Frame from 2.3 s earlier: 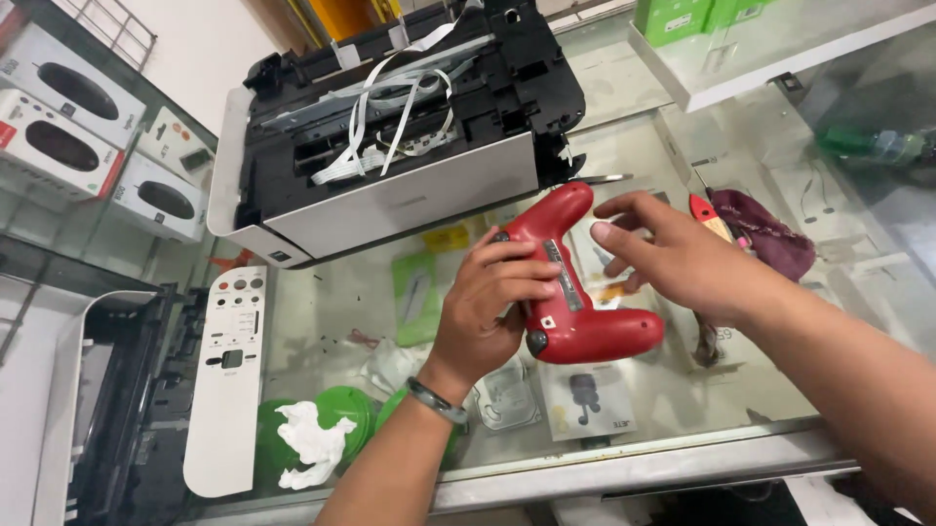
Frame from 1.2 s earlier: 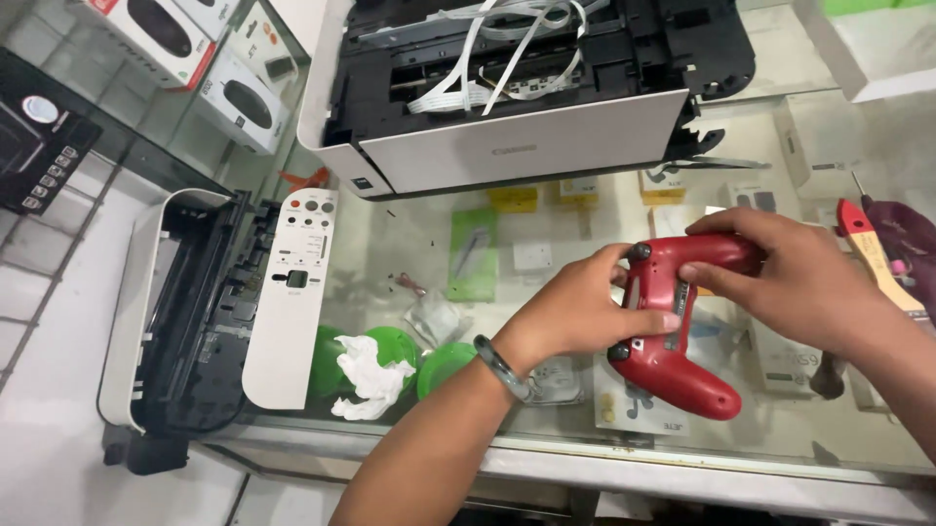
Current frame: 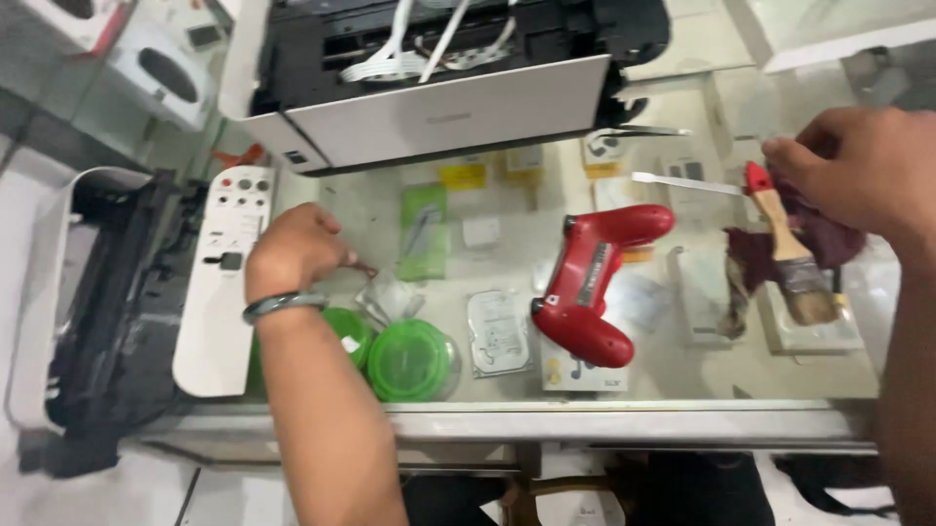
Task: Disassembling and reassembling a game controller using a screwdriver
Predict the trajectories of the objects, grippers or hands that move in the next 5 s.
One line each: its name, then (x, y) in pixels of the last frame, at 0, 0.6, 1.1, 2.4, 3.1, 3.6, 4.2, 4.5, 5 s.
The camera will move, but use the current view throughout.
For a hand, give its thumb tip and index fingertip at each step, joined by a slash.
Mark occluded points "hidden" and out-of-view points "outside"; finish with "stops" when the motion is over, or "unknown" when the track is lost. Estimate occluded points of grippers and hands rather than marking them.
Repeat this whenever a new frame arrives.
red game controller: (588, 281) (588, 281) (579, 282) (546, 255) (552, 280) (559, 254) (548, 283) (549, 285) (560, 281)
left hand: (352, 263)/(336, 237) (389, 225)/(391, 201) (500, 224)/(501, 192) (523, 207)/(557, 226) (576, 293)/(587, 253) (542, 244)/(571, 222) (552, 301)/(572, 243) stops
right hand: (771, 143)/(803, 163) (737, 174)/(718, 167) (633, 257)/(617, 231) (627, 242)/(618, 215) (619, 254)/(609, 211) (602, 285)/(599, 240) (587, 327)/(602, 278) (588, 326)/(598, 282) (595, 317)/(602, 276)

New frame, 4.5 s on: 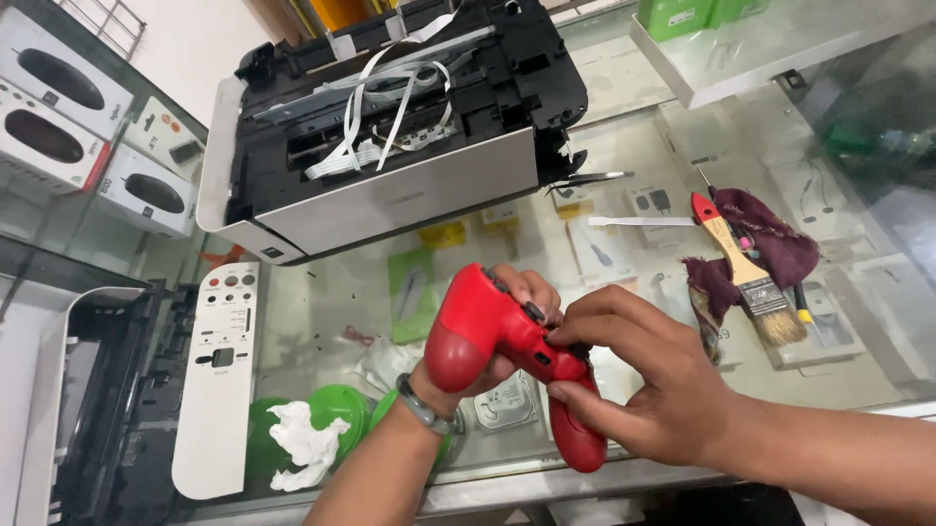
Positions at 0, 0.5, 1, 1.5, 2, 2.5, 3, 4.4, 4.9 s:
red game controller: (512, 346) (522, 341) (501, 365) (541, 322) (588, 309) (572, 301) (553, 303) (452, 224) (456, 228)
left hand: (508, 370)/(523, 306) (514, 362)/(529, 299) (493, 411)/(508, 330) (533, 333)/(545, 327) (582, 351)/(552, 273) (565, 322)/(542, 269) (547, 309)/(534, 279) (461, 235)/(444, 221) (465, 238)/(445, 226)
right hand: (552, 383)/(555, 339) (559, 373)/(559, 332) (556, 410)/(552, 359) (568, 321)/(564, 294) (559, 337)/(559, 299) (571, 329)/(553, 302) (538, 325)/(536, 307) (554, 312)/(549, 314) (574, 303)/(564, 293)

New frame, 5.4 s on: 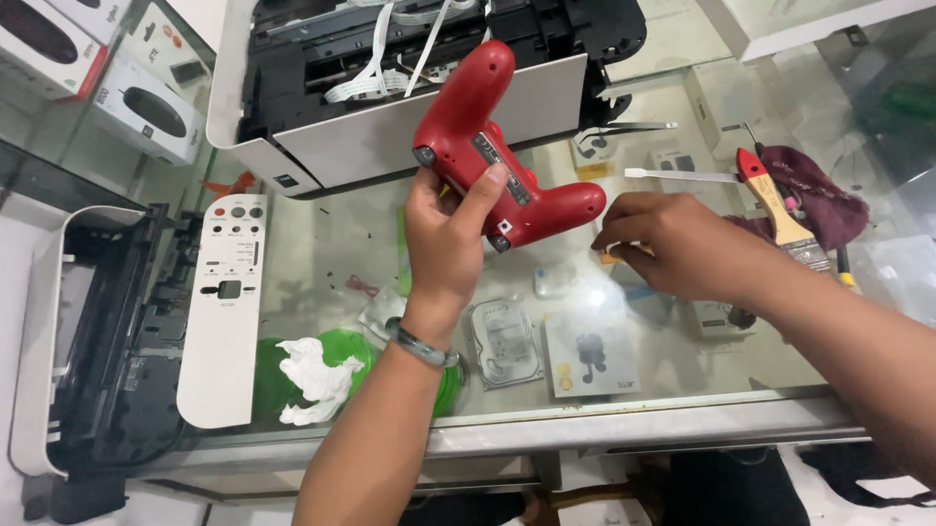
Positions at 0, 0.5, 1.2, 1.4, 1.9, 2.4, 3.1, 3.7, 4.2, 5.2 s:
red game controller: (490, 161) (487, 164) (503, 171) (507, 173) (507, 172) (509, 173) (509, 175) (614, 294) (613, 299) (614, 307)
left hand: (502, 166)/(475, 158) (501, 167)/(474, 159) (505, 176)/(492, 162) (512, 177)/(497, 162) (510, 176)/(498, 156) (512, 179)/(501, 152) (515, 182)/(496, 160) (631, 286)/(600, 280) (633, 293)/(606, 281) (633, 285)/(610, 288)
right hand: (615, 250)/(602, 248) (611, 246)/(609, 248) (613, 246)/(616, 232) (612, 258)/(609, 239) (640, 256)/(632, 230) (639, 205)/(645, 199) (623, 219)/(626, 212) (635, 249)/(639, 240) (627, 247)/(614, 249) (616, 249)/(612, 237)

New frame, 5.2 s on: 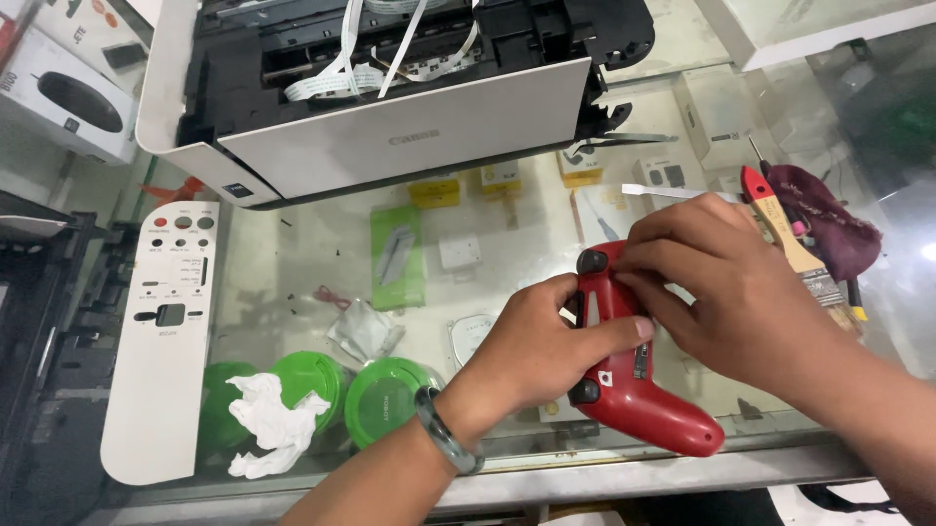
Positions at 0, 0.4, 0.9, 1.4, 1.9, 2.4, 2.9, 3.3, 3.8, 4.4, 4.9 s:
red game controller: (622, 348) (625, 354) (624, 352) (624, 354) (627, 358) (629, 360) (629, 363) (631, 367) (632, 366) stops
left hand: (645, 326)/(615, 323) (652, 330)/(621, 339) (649, 329)/(626, 327) (650, 329)/(626, 329) (655, 332)/(629, 335) (658, 334)/(628, 333) (659, 343)/(628, 329) (663, 349)/(624, 336) (664, 352)/(628, 337) (664, 350)/(625, 337) (667, 349)/(631, 333)
right hand: (622, 278)/(618, 265) (634, 285)/(617, 278) (630, 286)/(620, 275) (638, 281)/(623, 283) (643, 291)/(628, 289) (644, 288)/(626, 284) (635, 300)/(632, 283) (640, 308)/(635, 289) (644, 315)/(643, 299) (652, 306)/(638, 289) (684, 290)/(648, 291)

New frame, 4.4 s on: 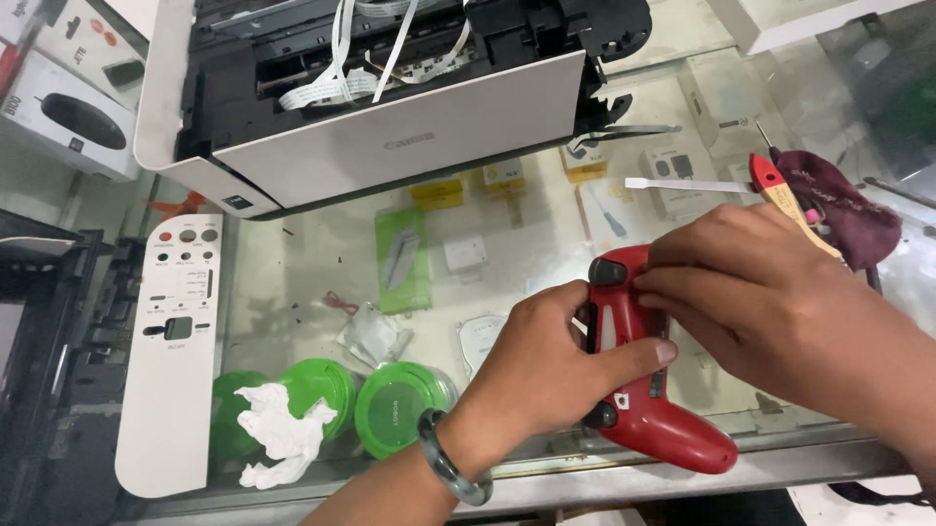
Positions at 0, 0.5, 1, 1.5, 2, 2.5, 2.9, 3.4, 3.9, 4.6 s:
red game controller: (635, 362) (637, 362) (637, 362) (631, 355) (577, 273) (571, 267) (569, 269) (608, 301) (628, 332) (637, 345)
screwdriver with dark translucent handle: (913, 200) (913, 200) (913, 200) (913, 200) (913, 200) outside outside hidden (882, 241) (816, 258)
left hand: (669, 351)/(629, 338) (671, 350)/(634, 333) (672, 349)/(631, 336) (662, 344)/(619, 337) (582, 265)/(569, 266) (566, 252)/(559, 257) (565, 254)/(560, 260) (614, 289)/(597, 292) (633, 326)/(622, 319) (642, 336)/(627, 330)
right hand: (655, 305)/(640, 288) (687, 288)/(650, 290) (674, 309)/(641, 290) (671, 295)/(637, 282) (885, 66)/(836, 68) outside outside outside outside/(862, 205) (868, 225)/(860, 216)

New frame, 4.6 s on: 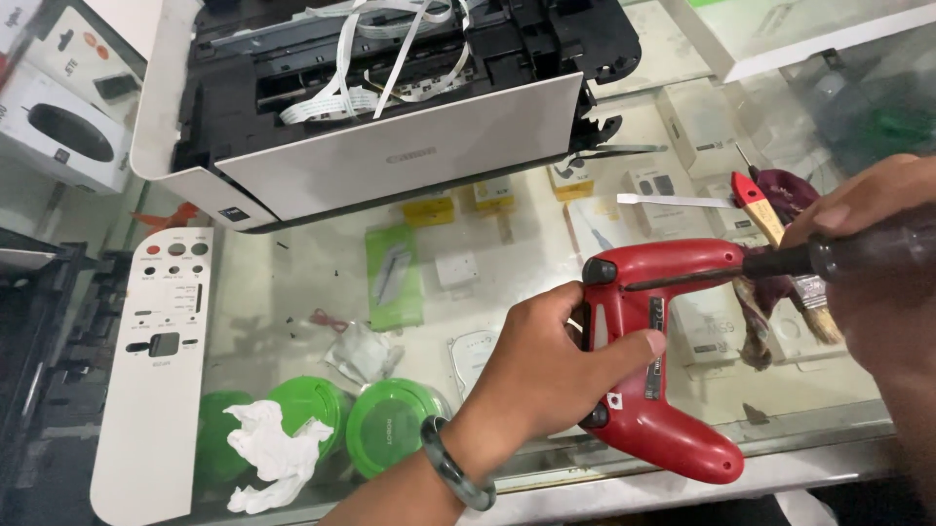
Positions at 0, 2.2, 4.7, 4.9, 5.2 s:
red game controller: (643, 351) (595, 301) (590, 302) (553, 269) (542, 261)
screwdriver with dark translucent handle: (819, 259) (765, 270) hidden (890, 46) (830, 114)
left hand: (650, 341)/(633, 337) (609, 302)/(570, 315) (600, 296)/(557, 310) (555, 263)/(534, 268) (543, 253)/(533, 260)
right hand: (856, 232)/(846, 225) (856, 276)/(849, 261) unknown

